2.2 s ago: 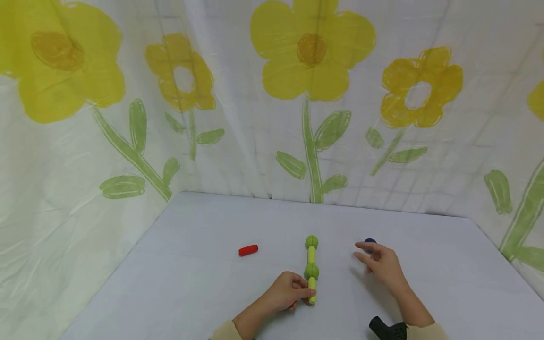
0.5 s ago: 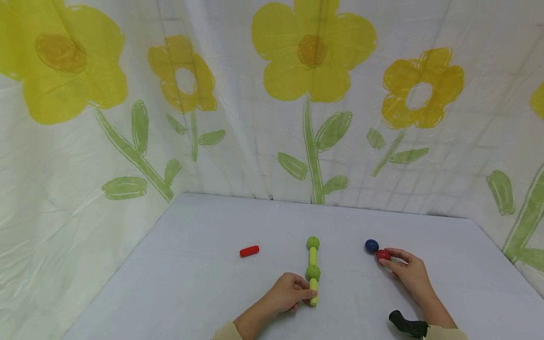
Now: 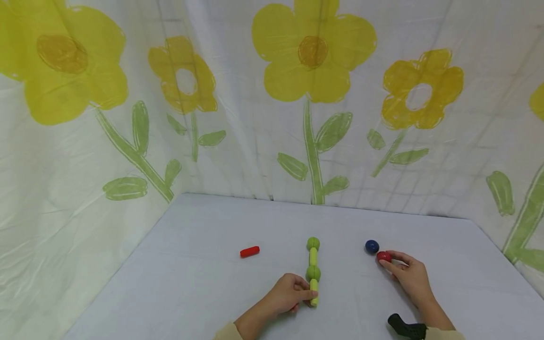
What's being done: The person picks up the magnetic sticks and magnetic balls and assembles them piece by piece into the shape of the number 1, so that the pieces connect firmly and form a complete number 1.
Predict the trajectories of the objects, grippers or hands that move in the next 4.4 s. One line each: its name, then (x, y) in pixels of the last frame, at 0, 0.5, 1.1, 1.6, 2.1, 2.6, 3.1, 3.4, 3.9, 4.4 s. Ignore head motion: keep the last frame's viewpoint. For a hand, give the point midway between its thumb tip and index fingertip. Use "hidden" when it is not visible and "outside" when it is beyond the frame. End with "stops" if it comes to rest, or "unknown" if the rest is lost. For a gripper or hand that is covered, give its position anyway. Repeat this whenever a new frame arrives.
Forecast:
red magnetic ball: (383, 258) (383, 262) (372, 278) (360, 291) (340, 303) (332, 309) (320, 312) (316, 313) stops
right hand: (381, 257) (379, 261) (366, 277) (354, 291) (334, 304) (325, 308) (314, 313) (311, 314) stops

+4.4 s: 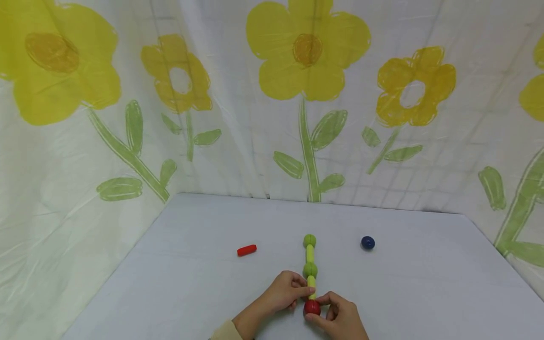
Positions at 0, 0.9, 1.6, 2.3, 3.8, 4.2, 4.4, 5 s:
red magnetic ball: (312, 308) (312, 308) (312, 308) (312, 308) (312, 308) (312, 306) (311, 303) (310, 291)
red magnetic stick: (246, 250) (246, 250) (246, 250) (246, 250) (245, 249) (246, 248) (247, 248) (260, 252)
green magnetic ball-and-stick chain: (310, 269) (310, 269) (310, 269) (310, 269) (310, 269) (310, 268) (309, 266) (308, 256)
left hand: (309, 292) (286, 260) (254, 242) (244, 248) (244, 251) (244, 250) (245, 250) (258, 254)
right hand: (306, 309) (305, 309) (306, 309) (306, 309) (306, 310) (305, 308) (305, 305) (304, 292)

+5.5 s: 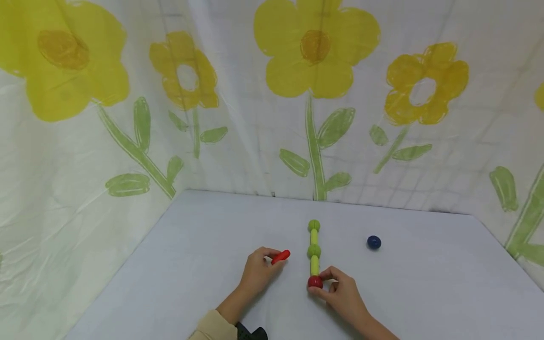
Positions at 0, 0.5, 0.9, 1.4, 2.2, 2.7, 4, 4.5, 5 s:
red magnetic stick: (280, 257) (294, 269) (298, 278) (301, 285) (302, 284) (305, 288) (310, 291) stops
left hand: (279, 259) (293, 271) (297, 281) (301, 288) (301, 287) (302, 286) (308, 293) stops
right hand: (309, 283) (310, 277) (312, 273) stops

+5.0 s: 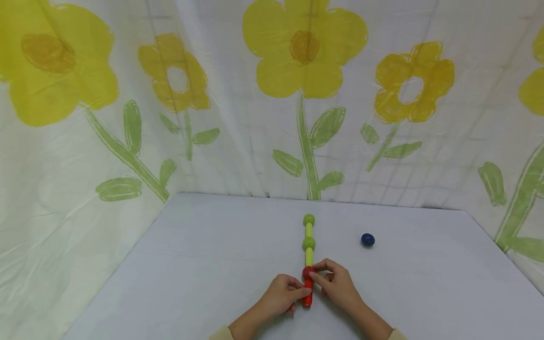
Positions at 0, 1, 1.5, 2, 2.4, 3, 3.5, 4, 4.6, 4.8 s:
right hand: (306, 272) (306, 271) (306, 271) (306, 271) (307, 271) (321, 259) (354, 242) (368, 237) stops

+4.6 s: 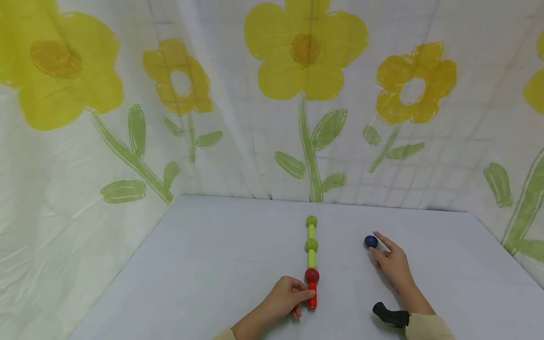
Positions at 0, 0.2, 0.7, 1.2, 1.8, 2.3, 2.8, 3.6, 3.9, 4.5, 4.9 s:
blue magnetic ball: (371, 242) (370, 242) (371, 243) (371, 244) (365, 253) (358, 266) (350, 281) (331, 309) (323, 315) (311, 319) (310, 318)
right hand: (370, 241) (370, 241) (369, 241) (368, 244) (362, 252) (353, 267) (345, 282) (325, 310) (317, 315) (306, 319) (305, 318)

